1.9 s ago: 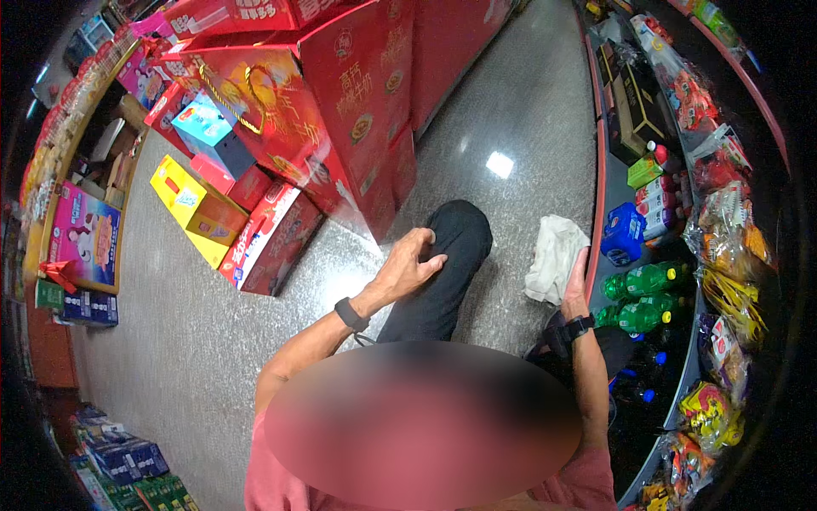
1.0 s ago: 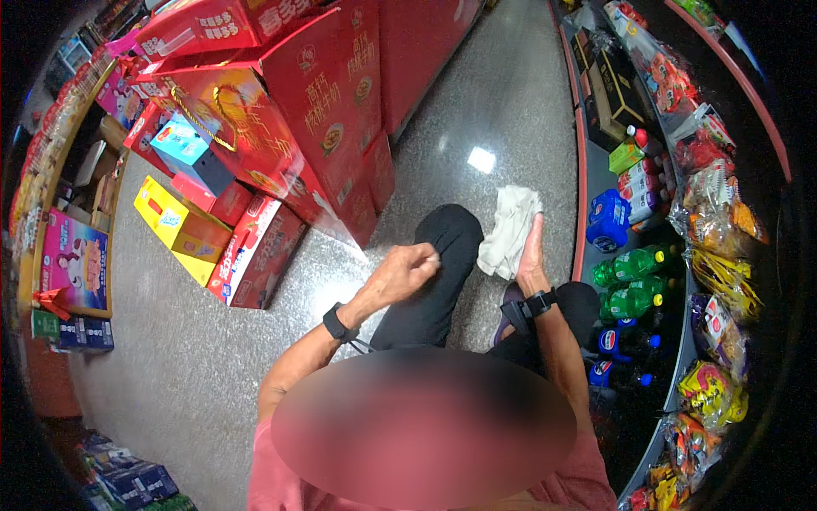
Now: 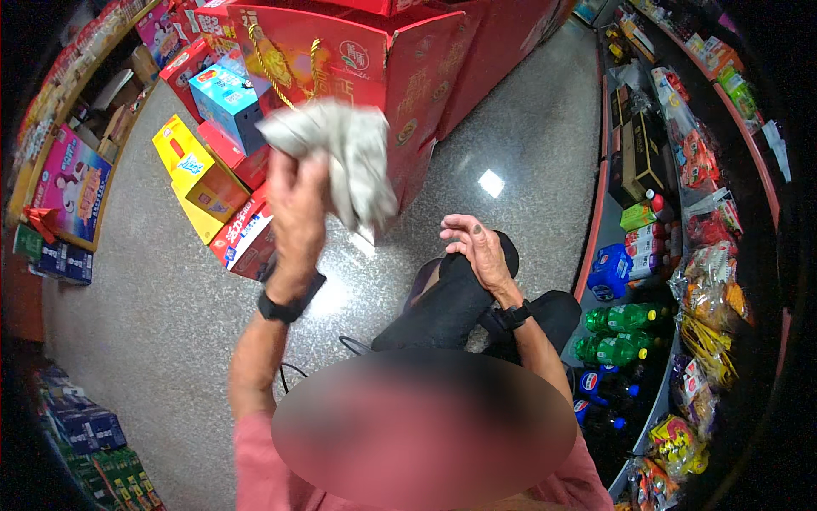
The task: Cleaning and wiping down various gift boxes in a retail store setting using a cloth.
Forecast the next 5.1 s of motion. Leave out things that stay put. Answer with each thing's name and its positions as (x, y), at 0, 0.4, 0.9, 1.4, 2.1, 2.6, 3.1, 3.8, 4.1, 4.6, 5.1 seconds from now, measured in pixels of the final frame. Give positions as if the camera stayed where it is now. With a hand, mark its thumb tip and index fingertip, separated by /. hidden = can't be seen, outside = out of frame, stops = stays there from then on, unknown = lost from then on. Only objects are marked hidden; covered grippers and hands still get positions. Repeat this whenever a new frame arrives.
white cleaning cloth: (342, 153) (401, 118) (329, 204) (243, 81) (371, 221) (360, 107) (377, 212) (389, 94) (382, 171) (503, 128) outside
left hand: (321, 150)/(315, 126) (376, 125)/(377, 86) (327, 191)/(317, 178) (267, 86)/(253, 72) (367, 218)/(370, 198) (376, 132)/(395, 118) (388, 207)/(397, 204) (409, 101)/(418, 91) (415, 192)/(418, 185) (460, 108)/(488, 78) outside
right hand: (483, 220)/(451, 215) (474, 225)/(454, 225) (456, 225)/(441, 221) (448, 230)/(436, 226) (434, 231)/(419, 228) (453, 235)/(431, 229) (454, 235)/(434, 232) (440, 229)/(420, 224) (449, 231)/(430, 225) (469, 226)/(453, 220) (475, 225)/(458, 218)

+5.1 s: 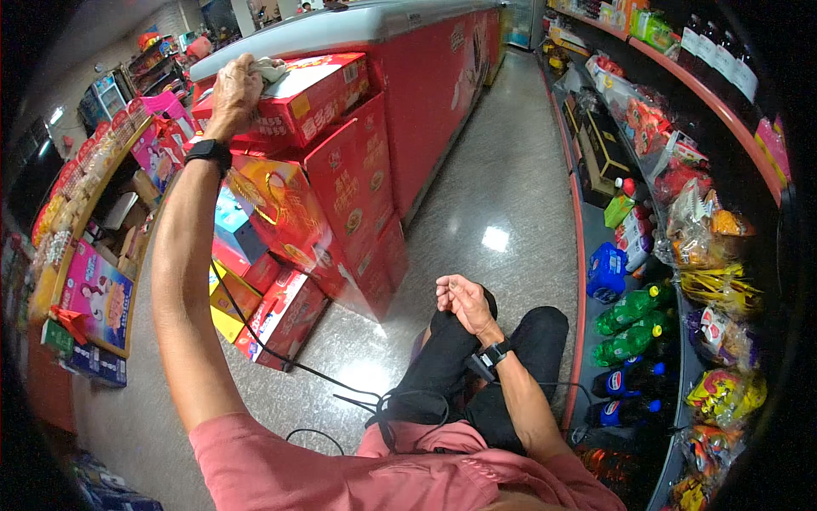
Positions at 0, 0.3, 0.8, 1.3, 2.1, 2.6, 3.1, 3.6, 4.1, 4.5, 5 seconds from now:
white cleaning cloth: (264, 72) (242, 73) (226, 89) (189, 128) (248, 127) (357, 280) (348, 306) (305, 166) (351, 270) (328, 245) (299, 212)
left hand: (254, 65)/(253, 59) (235, 75)/(231, 67) (204, 69)/(208, 62) (195, 124)/(194, 121) (257, 104)/(244, 90) (343, 278)/(342, 272) (330, 302)/(341, 302) (268, 287)/(287, 283) (262, 320)/(279, 316) (274, 297)/(293, 293) (251, 323)/(269, 318)
right hand: (456, 279)/(441, 277) (418, 282)/(402, 281) (357, 325)/(343, 328) (375, 353)/(370, 359) (370, 355)/(363, 358) (401, 309)/(398, 308) (344, 309)/(339, 283) (326, 182)/(301, 162) (359, 272)/(353, 266) (276, 102)/(267, 100) (306, 225)/(296, 216)

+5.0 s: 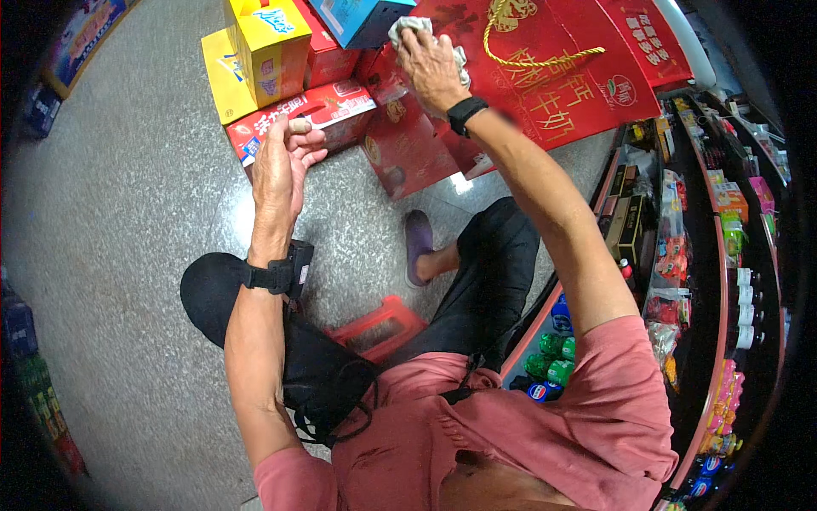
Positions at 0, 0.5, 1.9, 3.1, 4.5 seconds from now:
white cleaning cloth: (415, 38) (390, 124) (356, 116) (300, 121) (358, 145)
left hand: (280, 113)/(306, 120) (277, 114)/(307, 121) (185, 141)/(215, 132) (168, 157)/(195, 148) (179, 144)/(205, 137)
right hand: (411, 55)/(406, 39) (393, 139)/(387, 132) (356, 107)/(362, 94) (299, 101)/(311, 101) (370, 131)/(365, 131)

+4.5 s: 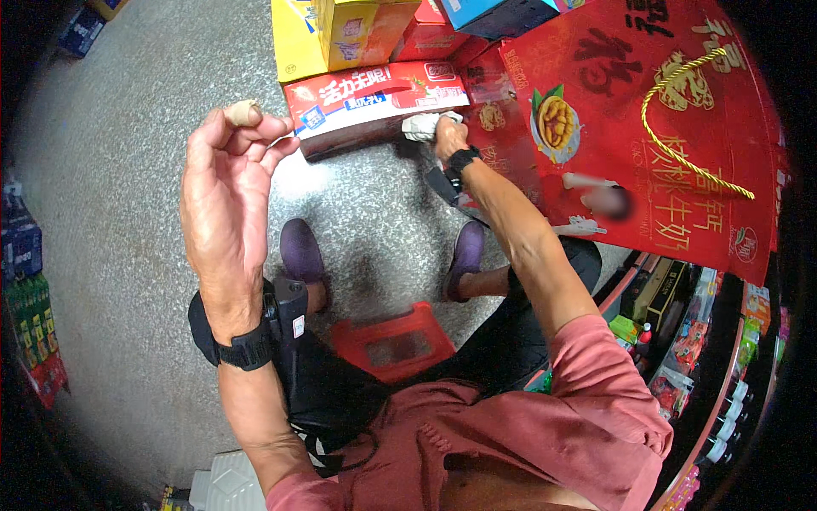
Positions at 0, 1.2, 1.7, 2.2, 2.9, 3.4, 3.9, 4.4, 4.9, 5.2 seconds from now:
white cleaning cloth: (426, 125) (310, 171) (409, 131) (480, 156) (450, 145) (426, 186) (393, 242) (398, 201) (383, 176) (380, 182)
left hand: (218, 109)/(256, 105) (188, 142)/(234, 137) (259, 87)/(298, 88) (293, 71)/(331, 76) (276, 106)/(314, 114) (277, 101)/(309, 108) (280, 83)/(306, 85) (313, 69)/(332, 77) (330, 84)/(323, 96) (280, 233)/(263, 211)
right hand: (443, 115)/(437, 112) (324, 145)/(305, 152) (410, 132)/(414, 130) (468, 170)/(468, 156) (450, 158)/(451, 151) (461, 233)/(461, 225) (404, 225)/(390, 218) (404, 180)/(396, 172) (401, 150)/(382, 148) (399, 151)/(378, 155)

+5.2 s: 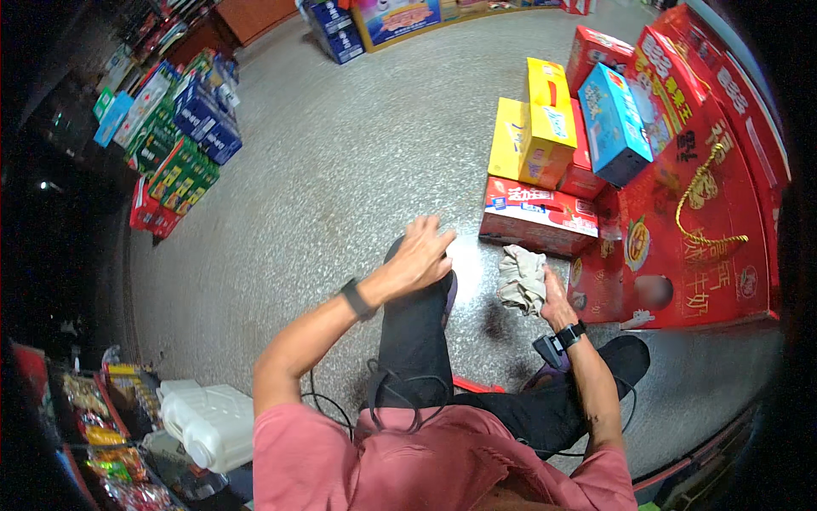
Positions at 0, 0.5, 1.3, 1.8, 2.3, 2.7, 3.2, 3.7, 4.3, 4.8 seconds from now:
white cleaning cloth: (522, 278) (537, 283) (519, 300) (502, 294) (492, 288) (489, 278) (491, 269) (496, 291) (499, 298) (492, 293)
left hand: (450, 257)/(447, 239) (454, 318)/(454, 307) (432, 331)/(415, 325) (419, 310)/(416, 288) (408, 300)/(408, 284) (401, 295)/(408, 292) (367, 299)/(375, 305) (345, 363)/(350, 365) (358, 383)/(360, 375) (342, 264)/(345, 257)
right hand: (545, 261)/(530, 259) (554, 261)/(537, 263) (537, 277)/(525, 279) (518, 275)/(508, 277) (508, 269)/(499, 273) (508, 258)/(497, 264) (510, 249)/(500, 254) (511, 269)/(502, 273) (515, 273)/(506, 278) (505, 267)/(499, 273)

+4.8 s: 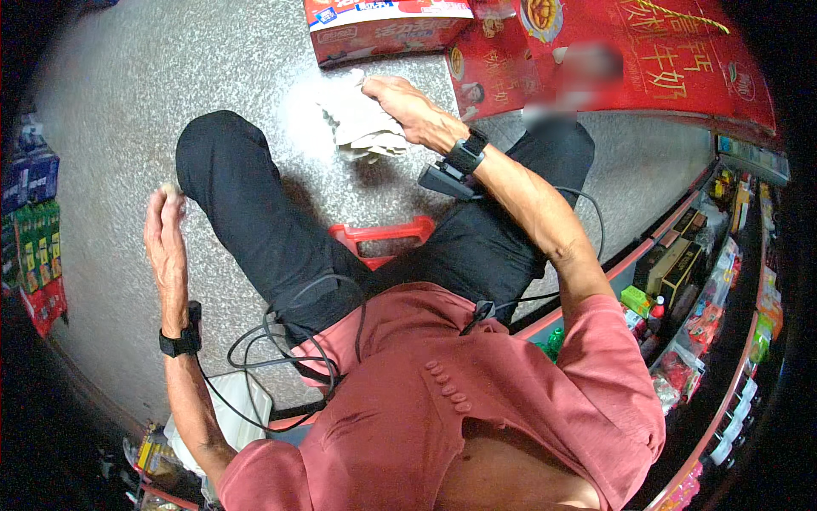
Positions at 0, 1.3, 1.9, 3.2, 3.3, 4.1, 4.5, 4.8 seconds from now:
white cleaning cloth: (361, 121) (364, 149) (362, 152) (409, 335) (409, 331) (365, 409) (325, 406) (271, 355)
red plastic stool: (382, 243) (382, 243) (382, 243) (406, 315) (406, 311) (387, 355) (343, 358) (307, 317)
left hand: (175, 199)/(177, 186) (242, 247)/(255, 245) (208, 149)/(203, 125) (221, 225)/(224, 193) (222, 227)/(226, 195) (263, 284)/(258, 273) (243, 277)/(245, 264) (269, 185)/(268, 175)
right hand: (365, 85)/(359, 95) (362, 102)/(361, 122) (360, 111)/(353, 127) (431, 281)/(435, 278) (424, 281)/(428, 278) (355, 395)/(367, 398) (308, 398)/(316, 401) (260, 356)/(272, 354)

